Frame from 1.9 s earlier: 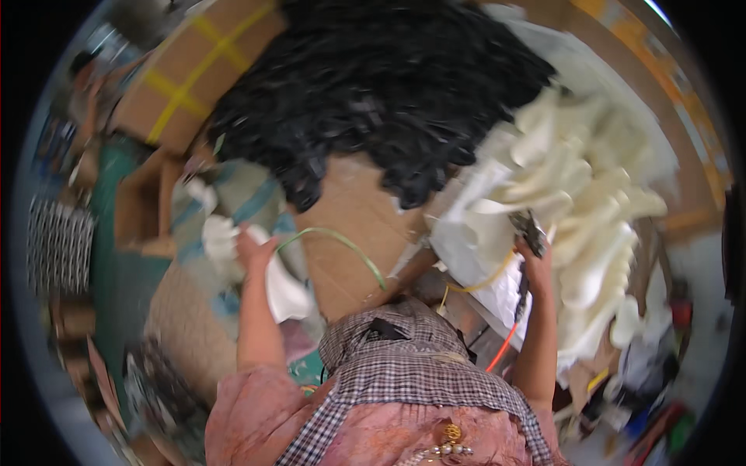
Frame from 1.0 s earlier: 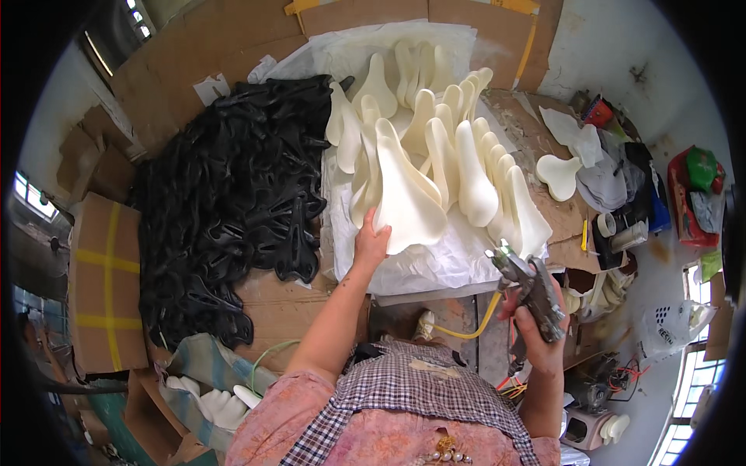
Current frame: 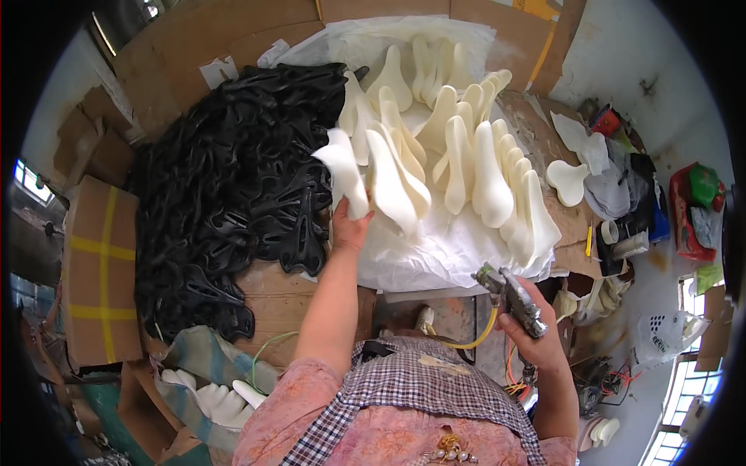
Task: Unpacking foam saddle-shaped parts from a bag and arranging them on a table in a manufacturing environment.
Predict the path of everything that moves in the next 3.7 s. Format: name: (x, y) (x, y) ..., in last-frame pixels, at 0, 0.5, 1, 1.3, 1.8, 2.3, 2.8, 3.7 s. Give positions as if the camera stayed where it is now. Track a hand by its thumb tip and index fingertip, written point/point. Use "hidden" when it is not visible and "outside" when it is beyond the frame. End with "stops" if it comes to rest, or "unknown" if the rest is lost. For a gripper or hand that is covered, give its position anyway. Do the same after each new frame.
metal spray gun: (513, 299) (520, 308) (546, 301) (566, 297) (559, 295) (503, 299) (537, 279) (517, 281)
white foam saddle: (394, 186) (394, 186) (394, 186) (394, 186) (460, 196) (258, 297) stops
white foam saddle: (345, 172) (380, 168) (409, 183) (416, 169) (383, 177) (383, 177) (410, 175) (386, 183)
left hand: (339, 195)/(354, 185) (369, 195)/(382, 187) (395, 207)/(397, 199) (427, 221)/(416, 209) (425, 217)/(416, 206) (312, 242)/(298, 227) (395, 206)/(385, 193) (365, 210)/(360, 197)
right hand: (502, 321)/(510, 282) (511, 326)/(519, 288) (535, 320)/(545, 283) (555, 325)/(568, 276) (549, 319)/(556, 278) (493, 321)/(500, 284) (524, 301)/(540, 259) (508, 305)/(511, 266)

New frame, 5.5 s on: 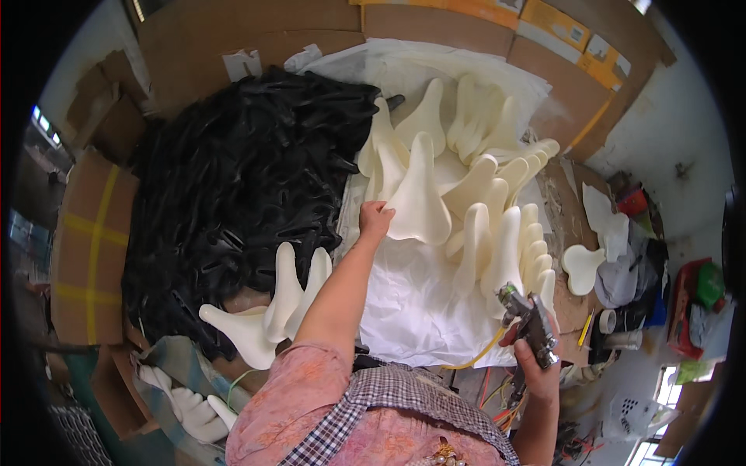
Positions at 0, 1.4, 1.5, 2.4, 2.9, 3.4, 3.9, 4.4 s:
metal spray gun: (530, 324) (485, 286) (487, 288) (537, 247) (538, 224) (531, 205) (539, 225) (516, 231)
nested stack of cream foam saddles: (417, 198) (416, 184) (413, 188) (378, 166) (424, 157) (405, 186) (431, 150) (411, 164)
left hand: (392, 210)/(384, 204) (402, 181)/(401, 160) (399, 190)/(400, 173) (352, 181)/(356, 165) (403, 166)/(408, 151) (381, 189)/(371, 166) (403, 152)/(411, 133) (376, 193)/(371, 158)
right hand: (517, 342)/(530, 301) (472, 304)/(484, 272) (474, 307)/(488, 275) (522, 262)/(543, 233) (525, 241)/(545, 216) (518, 216)/(537, 193) (527, 241)/(544, 216) (512, 249)/(511, 219)

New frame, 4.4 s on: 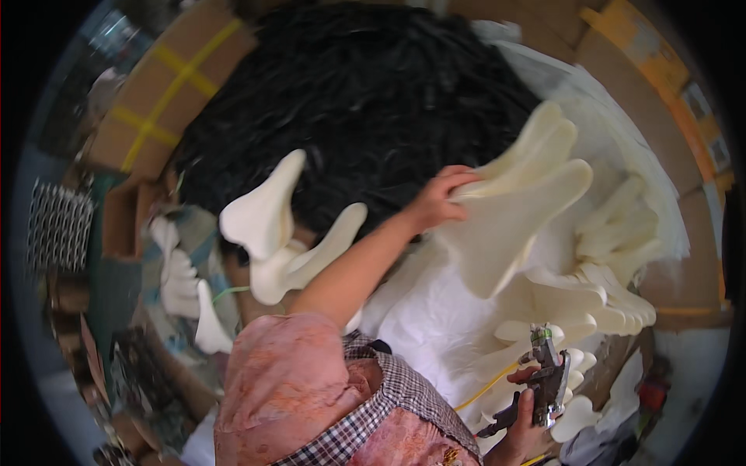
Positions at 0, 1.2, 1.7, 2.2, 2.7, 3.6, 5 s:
metal spray gun: (545, 375) outside outside outside outside outside outside
nested stack of cream foam saddles: (513, 210) (337, 234) stops
bunch of white foam saddles: hidden (504, 459) (500, 441) (508, 416) (486, 410) (508, 413) (518, 356)
left hand: (461, 220)/(480, 181) (471, 430)/(482, 420) (484, 411)/(481, 410) (487, 395)/(488, 392) (460, 396)/(463, 389) (486, 403)/(483, 379) (501, 397)/(503, 370)
right hand: (527, 391)/(553, 355) outside outside outside outside outside outside

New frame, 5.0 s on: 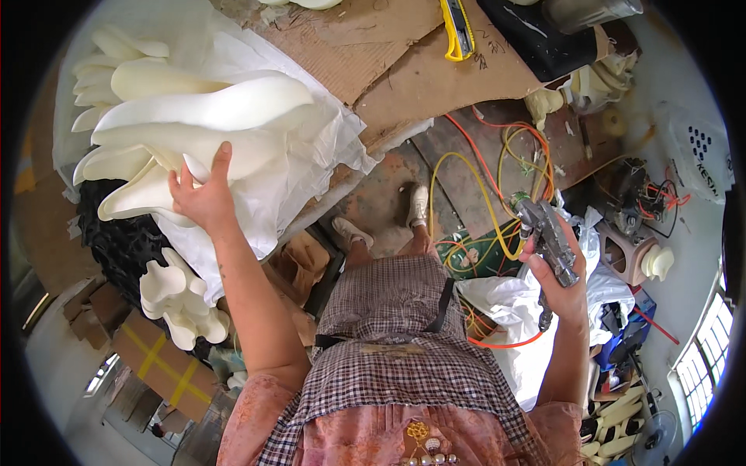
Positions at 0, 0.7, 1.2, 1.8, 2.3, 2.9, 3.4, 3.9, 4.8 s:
metal spray gun: (547, 239) (380, 70) (348, 72) stops
white foam saddle: (178, 331) (178, 331) (178, 331) (178, 331) (178, 331) (178, 331) (178, 331) (175, 327) (201, 445)
nested stack of cream foam saddles: (171, 289) (171, 289) (171, 289) (173, 279) (153, 305) (215, 445) hidden hidden hidden
bunch of white foam saddles: (200, 128) (219, 251) (191, 364) (174, 333) (176, 339) (228, 464) hidden hidden hidden
left hand: (229, 148)/(190, 165) (220, 296)/(199, 267) (202, 377)/(202, 367) (186, 348)/(186, 341) (197, 352)/(187, 349) (251, 465)/outside (215, 341)/(221, 334) (201, 320)/(209, 306) (259, 464)/(267, 460)
right hand: (529, 257)/(543, 213) (381, 87)/(381, 33) (319, 212)/(302, 198) (186, 250)/(197, 251) (168, 277)/(175, 265) (200, 417)/(195, 410) (179, 250)/(182, 243) (202, 260)/(198, 252) (200, 429)/(198, 427)

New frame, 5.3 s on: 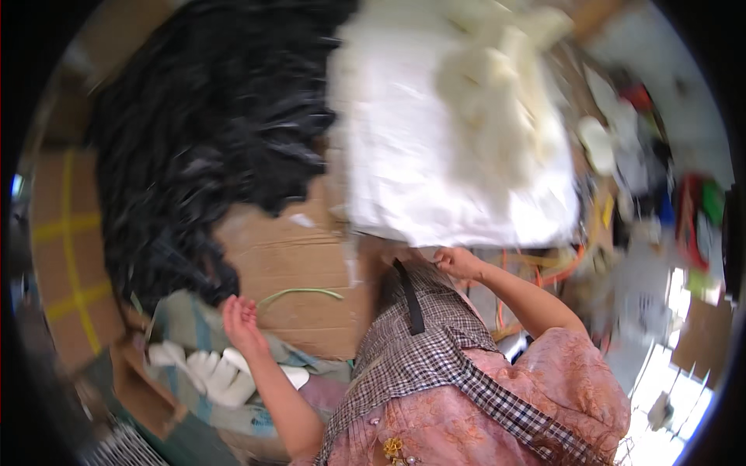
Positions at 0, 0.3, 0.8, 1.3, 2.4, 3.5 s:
metal spray gun: hidden (582, 201) hidden hidden (553, 184) (612, 226)
white foam saddle: (597, 146) (597, 146) hidden hidden (586, 146) (588, 166)
small white scrap: hidden (463, 264) (441, 266) hidden (605, 191) (605, 191)
left hand: (238, 303)/(236, 296) (386, 270)/(383, 264) (411, 307)/(408, 301) (413, 303)/(411, 295) (568, 126)/(560, 118) (579, 160)/(561, 136)
right hand: (440, 267)/(438, 259) (489, 309)/(487, 309) (433, 268)/(434, 266) (448, 272)/(447, 267) (567, 211)/(573, 190) (638, 230)/(636, 216)

